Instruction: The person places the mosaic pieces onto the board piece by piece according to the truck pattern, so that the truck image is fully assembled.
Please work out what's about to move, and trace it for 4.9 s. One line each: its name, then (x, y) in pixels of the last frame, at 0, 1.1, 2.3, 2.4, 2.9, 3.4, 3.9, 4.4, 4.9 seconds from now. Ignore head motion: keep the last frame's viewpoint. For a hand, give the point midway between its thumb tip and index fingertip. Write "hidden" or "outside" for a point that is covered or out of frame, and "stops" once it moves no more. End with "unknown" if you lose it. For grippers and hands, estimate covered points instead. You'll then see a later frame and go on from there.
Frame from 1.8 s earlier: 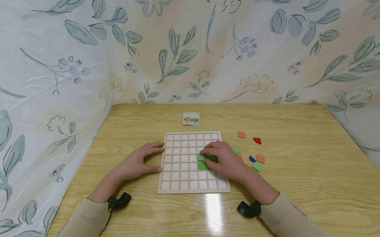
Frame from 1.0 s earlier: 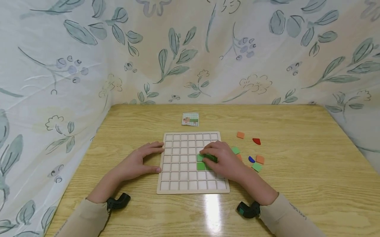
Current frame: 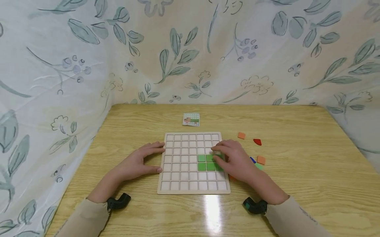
light green square tile: (237, 151) (237, 151) (240, 149) (240, 149) (239, 148) (230, 147) (221, 150) (206, 153) (197, 157)
right hand: (213, 154) (238, 150) (241, 150) (241, 151) (240, 149) (231, 149) (222, 151) (207, 155) (198, 158)

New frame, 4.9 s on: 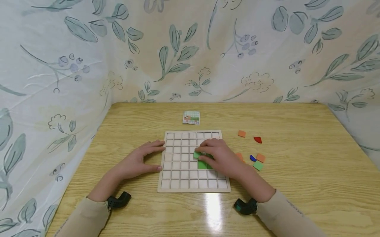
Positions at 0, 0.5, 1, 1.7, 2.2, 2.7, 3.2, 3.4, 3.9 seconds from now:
right hand: (198, 156) (196, 157) (194, 157) (194, 157) (195, 156) (204, 154) (217, 158) (223, 159) (239, 161)

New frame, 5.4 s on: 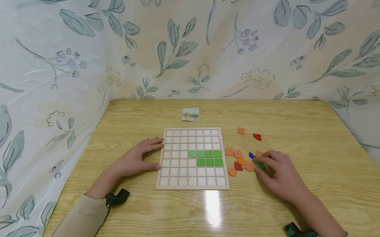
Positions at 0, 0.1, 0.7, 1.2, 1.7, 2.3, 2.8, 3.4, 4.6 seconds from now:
light green square tile: (260, 165) (260, 165) (261, 165) (259, 165) (250, 162) (236, 158) (230, 159) (217, 157) (193, 160)
right hand: (256, 167) (258, 167) (260, 166) (258, 167) (249, 163) (236, 161) (229, 161) (216, 159) (191, 162)

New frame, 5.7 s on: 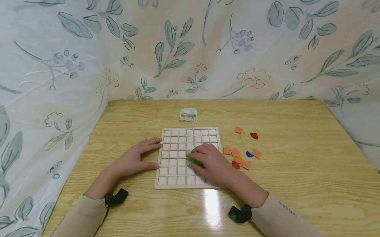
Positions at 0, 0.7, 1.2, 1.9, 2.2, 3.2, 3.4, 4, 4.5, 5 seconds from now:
orange square tile: (235, 153) (235, 153) (235, 153) (235, 153) (235, 153) (233, 152) (232, 151) (227, 152) (218, 153) (204, 155)
right hand: (189, 163) (194, 162) (210, 158) (231, 152) (233, 154) (233, 154) (232, 154) (228, 155) (218, 156) (203, 158)

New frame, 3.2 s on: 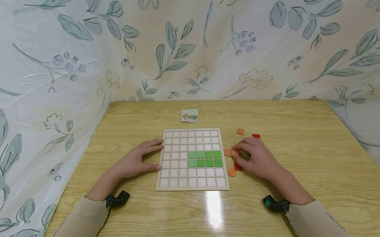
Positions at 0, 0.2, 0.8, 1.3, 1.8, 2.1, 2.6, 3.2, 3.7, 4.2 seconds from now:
orange square tile: (235, 153) (234, 152) (229, 153) (220, 154) (206, 156) (198, 159) (189, 161) (183, 162) stops
right hand: (235, 155) (234, 155) (230, 156) (220, 157) (205, 159) (196, 161) (187, 163) (181, 165) stops

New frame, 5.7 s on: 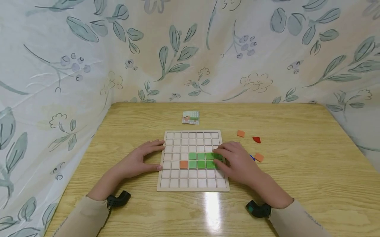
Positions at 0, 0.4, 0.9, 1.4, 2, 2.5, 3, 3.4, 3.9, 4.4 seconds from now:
orange square tile: (228, 153) (228, 153) (228, 154) (229, 153) (229, 152) (224, 152) (212, 152) (203, 153) (193, 153) (186, 155)
right hand: (214, 158) (227, 154) (230, 155) (230, 156) (230, 154) (227, 154) (213, 156) (203, 156) (192, 156) (185, 157)

